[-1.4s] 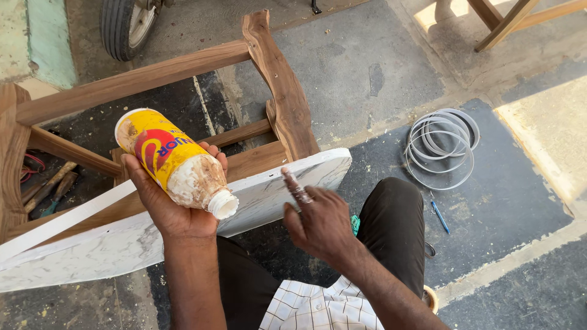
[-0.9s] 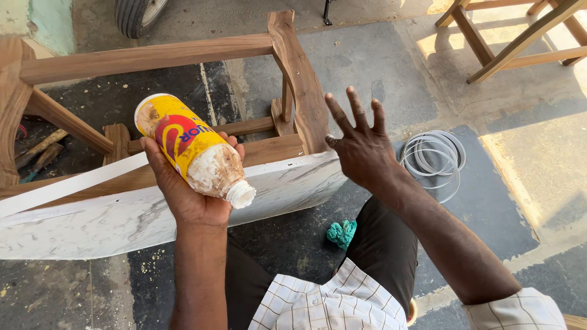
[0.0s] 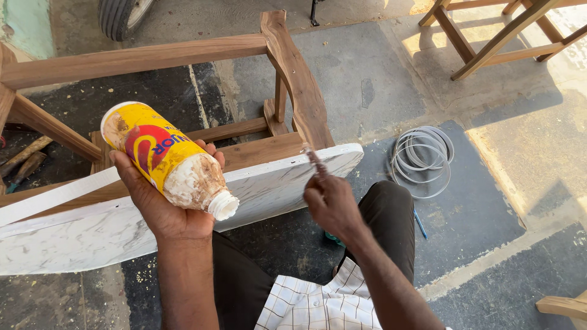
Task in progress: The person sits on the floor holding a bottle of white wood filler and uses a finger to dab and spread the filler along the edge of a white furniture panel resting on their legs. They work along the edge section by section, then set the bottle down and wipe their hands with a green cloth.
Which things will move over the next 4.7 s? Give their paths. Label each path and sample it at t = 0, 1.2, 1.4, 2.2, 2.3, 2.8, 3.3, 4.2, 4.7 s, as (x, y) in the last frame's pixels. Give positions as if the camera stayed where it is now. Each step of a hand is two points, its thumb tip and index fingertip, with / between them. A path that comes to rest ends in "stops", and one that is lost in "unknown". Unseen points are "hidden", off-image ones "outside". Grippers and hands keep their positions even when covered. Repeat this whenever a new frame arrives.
yellow-labelled plastic bottle: (167, 158) (169, 154) (175, 153) (172, 152) (176, 151) (154, 170) (141, 177) (148, 176) (132, 187)
left hand: (105, 160)/(162, 129) (110, 156)/(167, 127) (116, 155)/(176, 127) (113, 155)/(175, 127) (116, 155)/(176, 126) (91, 181)/(144, 144) (75, 187)/(140, 148) (86, 187)/(141, 149) (69, 199)/(133, 155)
right hand: (310, 190)/(306, 176) (302, 200)/(304, 152) (303, 183)/(321, 139) (330, 202)/(320, 165) (341, 178)/(313, 159) (308, 156)/(304, 157) (314, 129)/(304, 134) (349, 153)/(285, 151) (330, 121)/(284, 116)

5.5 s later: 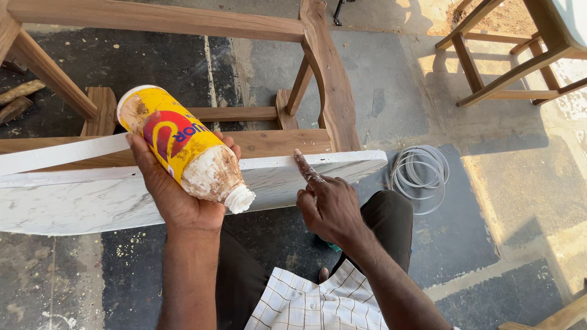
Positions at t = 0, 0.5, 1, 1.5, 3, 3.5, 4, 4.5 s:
yellow-labelled plastic bottle: (182, 147) (171, 147) (170, 150) (95, 163) (11, 235) (19, 235) (10, 245) (6, 256)
left hand: (122, 145)/(183, 120) (108, 146)/(181, 120) (103, 147)/(172, 117) (11, 176)/(98, 138) outside outside outside outside
right hand: (316, 191)/(314, 152) (322, 196)/(329, 154) (318, 192)/(320, 156) (280, 198)/(293, 157) (279, 168)/(259, 149) (305, 156)/(293, 133) (198, 204)/(214, 154) (221, 191)/(247, 143)

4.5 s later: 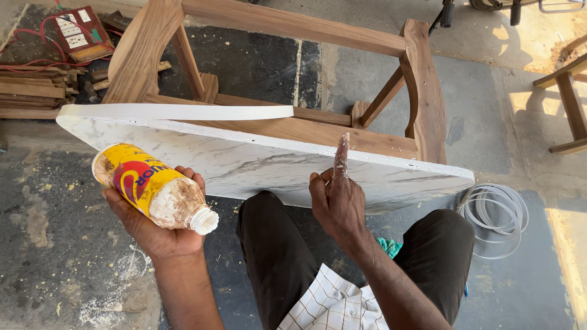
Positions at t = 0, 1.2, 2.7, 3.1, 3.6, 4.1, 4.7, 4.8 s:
yellow-labelled plastic bottle: (151, 187) (137, 207) (124, 234) (124, 241) (105, 274) (107, 270) (101, 278) (104, 276)
left hand: (100, 197)/(145, 162) (83, 222)/(127, 183) (73, 250)/(112, 210) (66, 253)/(104, 215) (41, 295)/(79, 248) (44, 290)/(83, 245) (40, 297)/(78, 253) (44, 296)/(83, 253)
right hand: (313, 177)/(346, 140) (264, 206)/(268, 157) (237, 178)/(254, 137) (269, 174)/(296, 133) (190, 164)/(204, 116) (158, 152)/(176, 108) (137, 144)/(133, 98) (124, 134)/(124, 92)

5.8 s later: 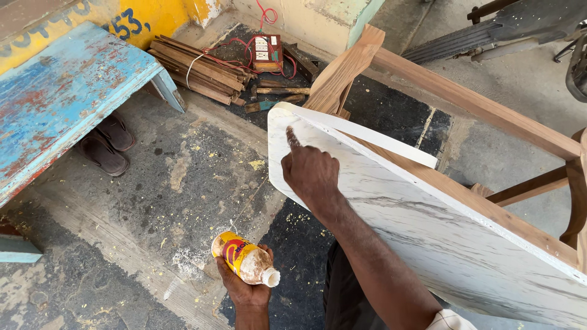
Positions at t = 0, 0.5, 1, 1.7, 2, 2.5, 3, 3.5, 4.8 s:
yellow-labelled plastic bottle: (243, 258) (232, 224) (239, 210) (222, 229) (227, 244) (231, 258) (236, 257) (216, 278) (221, 299)
white edge banding strip: (365, 134) (365, 134) (365, 134) (365, 134) (365, 134) (365, 134) (365, 134) (365, 134) (412, 21)
left hand: (203, 249)/(235, 228) (198, 217)/(226, 191) (201, 201)/(222, 177) (173, 224)/(198, 198) (189, 235)/(216, 215) (198, 244)/(226, 223) (207, 238)/(236, 219) (213, 249)/(201, 275) (313, 16)/(299, 18)
right hand: (290, 158)/(294, 128) (328, 267)/(296, 242) (316, 257)/(292, 235) (328, 204)/(333, 158) (306, 162)/(319, 123) (311, 151)/(313, 113) (318, 159)/(316, 130) (379, 150)/(400, 97) (291, 131)/(291, 106)

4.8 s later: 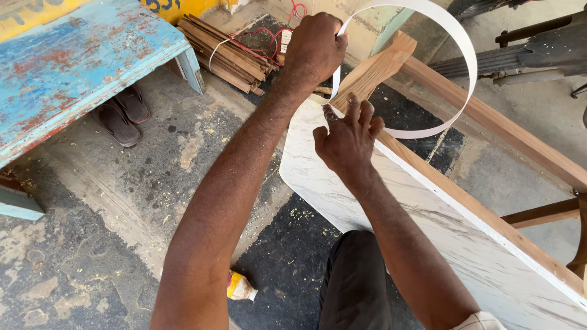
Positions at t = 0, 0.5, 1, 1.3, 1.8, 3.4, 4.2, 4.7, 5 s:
white edge banding strip: (459, 35) (465, 43) (466, 51) (463, 69) (418, 123) (293, 130) stops
left hand: (374, 12)/(358, 13) (374, 24)/(358, 32) (376, 33)/(361, 45) (388, 47)/(378, 49) (408, 103)/(388, 93) (241, 250)/(192, 278) unknown
right hand: (322, 126)/(325, 102) (319, 134)/(329, 105) (317, 144)/(343, 116) (297, 152)/(325, 113) (324, 164)/(366, 128) outside/(472, 299) outside outside outside

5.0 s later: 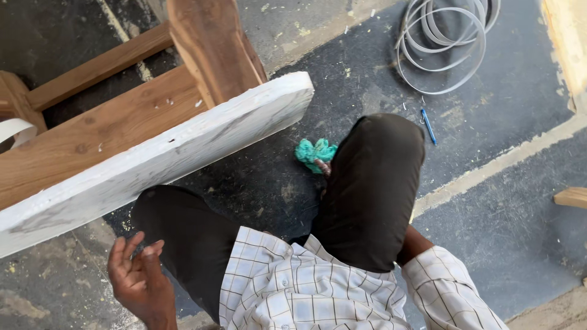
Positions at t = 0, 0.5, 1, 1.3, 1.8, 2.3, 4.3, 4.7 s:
green cloth: (315, 154) (364, 129) (235, 238) (242, 216) (166, 234) (137, 242) hidden hidden
left hand: (152, 246)/(124, 237) (281, 194)/(277, 158) (191, 254)/(214, 246) (235, 216)/(216, 192) (133, 238)/(140, 205) (98, 240)/(110, 213) unknown
right hand: (341, 187)/(354, 173) (317, 128)/(301, 112) (295, 187)/(283, 157) (236, 242)/(214, 205) (200, 252)/(163, 223) (160, 310)/(137, 258) unknown

